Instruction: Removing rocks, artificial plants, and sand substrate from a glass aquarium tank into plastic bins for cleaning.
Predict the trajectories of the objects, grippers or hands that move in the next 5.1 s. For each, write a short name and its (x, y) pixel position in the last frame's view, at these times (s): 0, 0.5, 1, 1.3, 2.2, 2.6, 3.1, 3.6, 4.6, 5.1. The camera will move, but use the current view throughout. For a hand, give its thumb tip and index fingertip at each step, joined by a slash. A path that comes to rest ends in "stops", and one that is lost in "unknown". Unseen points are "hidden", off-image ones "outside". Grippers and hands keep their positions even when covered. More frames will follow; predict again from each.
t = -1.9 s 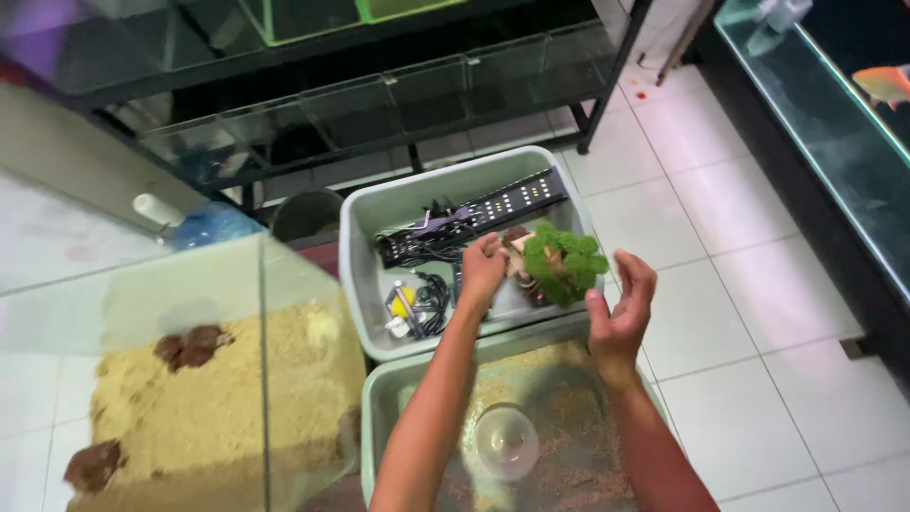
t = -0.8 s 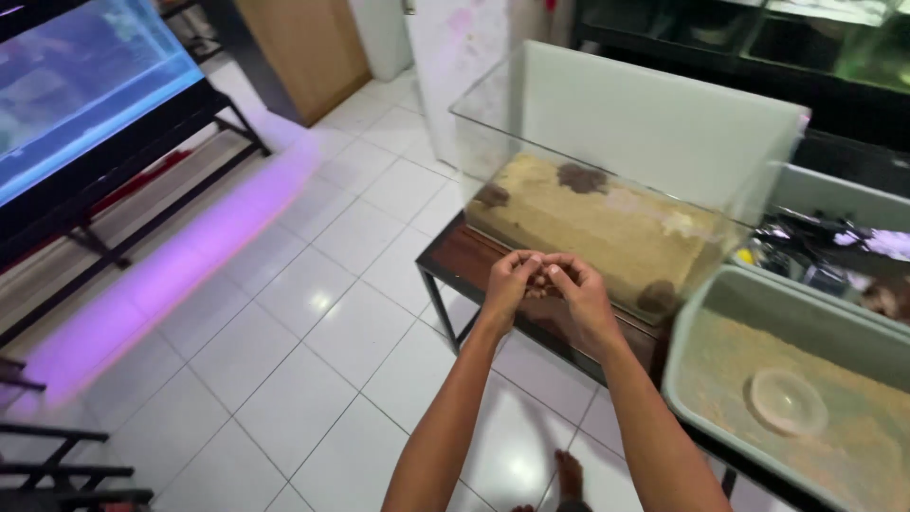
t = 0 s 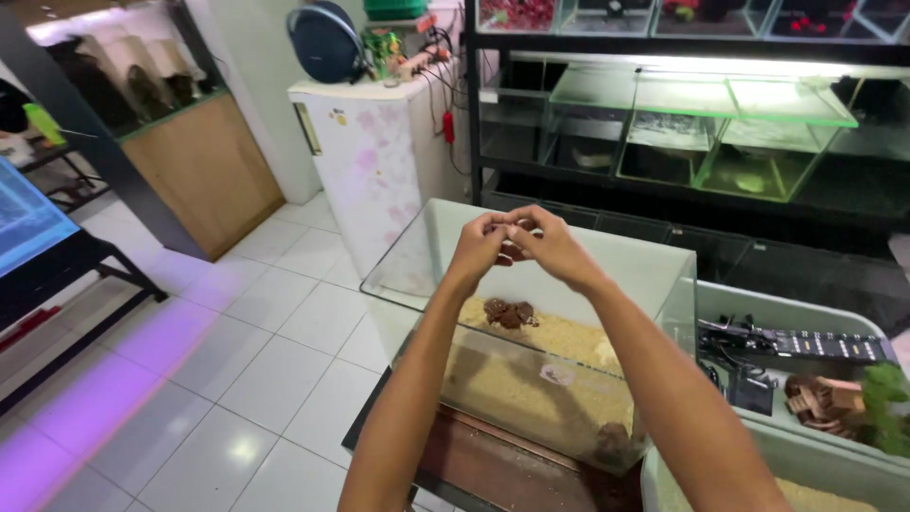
small brown ornament piece: hidden hidden hidden hidden (523, 314) (530, 277) (531, 267) (520, 287) (526, 277) (536, 277)
left hand: (513, 228)/(517, 224) (516, 254)/(520, 259) (507, 280)/(509, 288) (508, 303)/(505, 307) (515, 323)/(514, 320) (522, 289)/(539, 286) (531, 259)/(537, 275) (529, 284)/(538, 296) (526, 274)/(534, 286) (529, 270)/(538, 280)
right hand: (507, 227)/(505, 216) (507, 249)/(509, 252) (509, 282)/(510, 278) (521, 311)/(520, 309) (517, 306)/(526, 301) (532, 284)/(534, 278) (532, 307)/(518, 274) (525, 309)/(512, 290) (533, 300)/(511, 276) (528, 280)/(532, 274)

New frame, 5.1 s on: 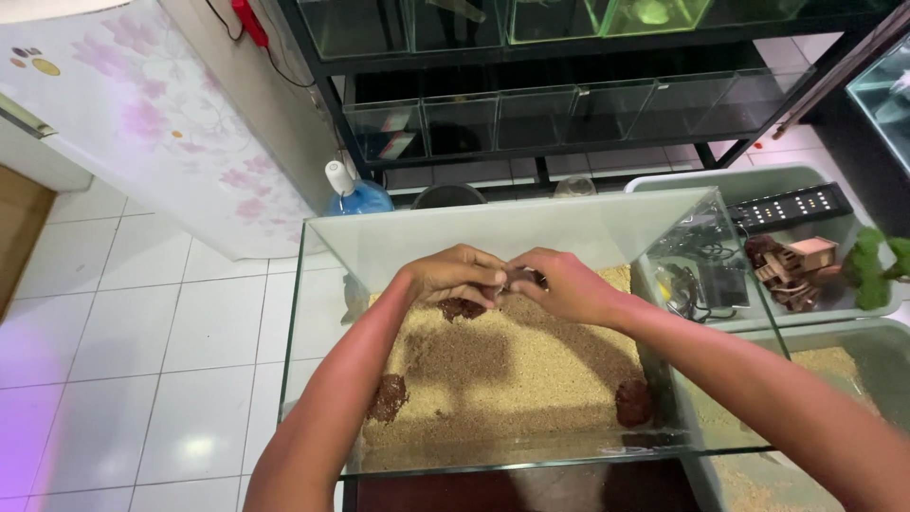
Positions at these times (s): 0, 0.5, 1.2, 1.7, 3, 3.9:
small brown ornament piece: (518, 280) (524, 263) (898, 254) (879, 273) hidden hidden
left hand: (509, 280)/(517, 278) (526, 279)/(525, 265) (888, 258)/(886, 248) (865, 276)/(866, 262) (779, 276)/(775, 275) (779, 266)/(768, 260)
right hand: (511, 291)/(507, 274) (531, 261)/(523, 252) outside (908, 273)/(899, 261) (758, 288)/(755, 293) (735, 278)/(736, 263)

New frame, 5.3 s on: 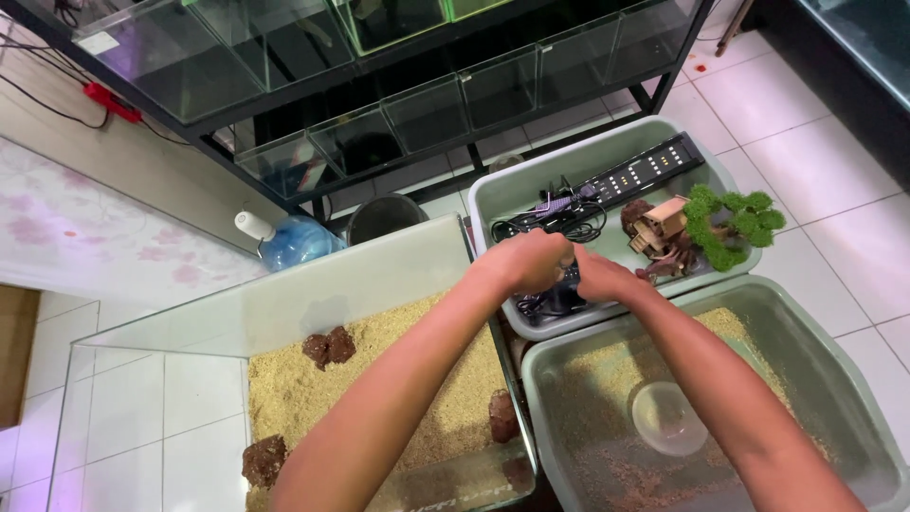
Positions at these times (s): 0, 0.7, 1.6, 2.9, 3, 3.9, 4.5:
large reddish-brown rock: (328, 347) (328, 347) (328, 347) (328, 347) (328, 347) (250, 349) (246, 296)
left hand: (566, 277)/(564, 269) (568, 275)/(568, 266) (301, 316)/(304, 312) (232, 351)/(248, 338) (238, 353)/(255, 340) (184, 350)/(244, 352) (167, 391)/(195, 325)
right hand: (575, 288)/(571, 249) (564, 276)/(570, 259) (321, 285)/(307, 266) (329, 347)/(305, 333) (325, 348)/(315, 340) (198, 396)/(172, 397) (207, 404)/(224, 326)

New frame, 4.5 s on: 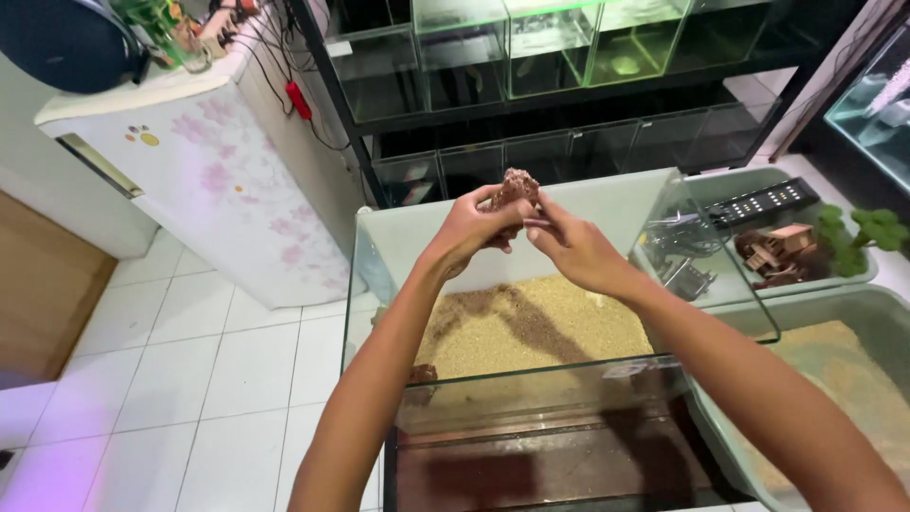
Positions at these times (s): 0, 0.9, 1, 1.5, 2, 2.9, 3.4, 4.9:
large reddish-brown rock: (518, 195) (535, 237) (536, 237) (551, 249) (561, 262) (566, 289) (570, 273) (565, 271)
left hand: (533, 206)/(517, 189) (561, 215)/(562, 223) (563, 216)/(563, 224) (587, 236)/(574, 254) (589, 283)/(582, 254) (592, 318)/(581, 249) (599, 229)/(572, 228) (586, 249)/(560, 266)
right hand: (531, 235)/(538, 192) (602, 286)/(590, 229) (596, 322)/(571, 257) (601, 296)/(585, 250) (636, 333)/(646, 334) (636, 335)/(597, 276) (604, 274)/(594, 238) (616, 345)/(609, 344)

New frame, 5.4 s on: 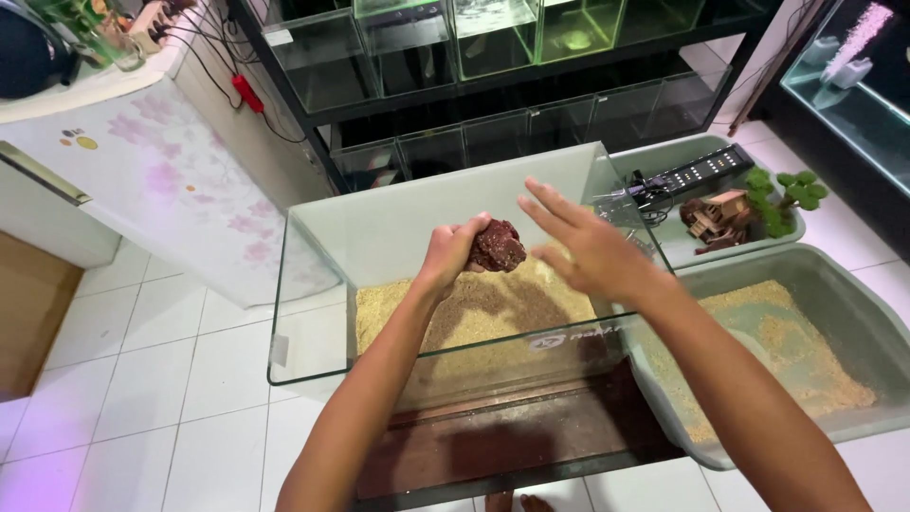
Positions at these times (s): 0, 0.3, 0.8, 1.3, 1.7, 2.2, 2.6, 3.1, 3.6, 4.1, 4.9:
large reddish-brown rock: (495, 247) (491, 232) (486, 227) (481, 225) (485, 216) (485, 234) (484, 230) (480, 224) (500, 222) (489, 228) (484, 215)
left hand: (493, 215)/(488, 239) (479, 199)/(488, 224) (487, 209)/(476, 202) (499, 227)/(466, 194) (467, 188)/(476, 206) (476, 214)/(475, 225) (465, 208)/(466, 213) (462, 208)/(466, 214) (480, 204)/(492, 199) (496, 229)/(475, 192) (498, 247)/(472, 179)
right hand: (533, 253)/(516, 203) (546, 302)/(533, 263) (520, 317)/(515, 245) (543, 270)/(533, 238) (516, 263)/(512, 209) (478, 317)/(468, 299) (519, 277)/(512, 237) (517, 308)/(488, 233) (522, 226)/(523, 205) (524, 240)/(515, 220) (516, 325)/(513, 320)

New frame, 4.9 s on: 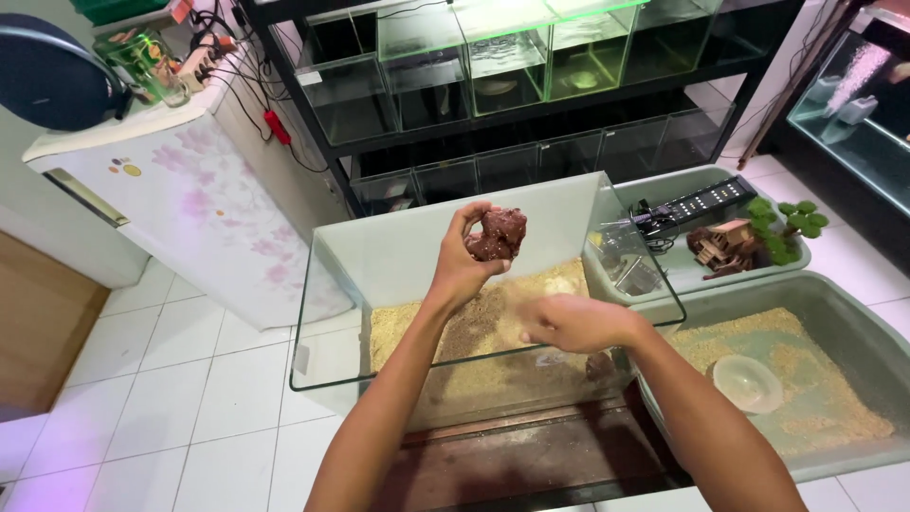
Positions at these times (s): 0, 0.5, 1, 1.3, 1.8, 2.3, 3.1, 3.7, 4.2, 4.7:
large reddish-brown rock: (498, 236) (508, 257) (513, 246) (534, 243) (550, 244) (562, 235) (540, 258) (829, 264) outside (831, 260)
left hand: (510, 266)/(488, 203) (505, 289)/(506, 215) (513, 257)/(499, 214) (484, 220)/(497, 210) (513, 269)/(522, 240) (489, 312)/(497, 269) (541, 249)/(532, 245) (832, 245)/(790, 242) outside (854, 263)/(797, 252)
right hand: (527, 339)/(525, 336) (527, 270)/(537, 260) (524, 253)/(540, 224) (550, 230)/(556, 208) (568, 227)/(574, 205) (584, 221)/(589, 199) (557, 240)/(562, 216) (868, 260)/(887, 223) outside (859, 257)/(861, 243)

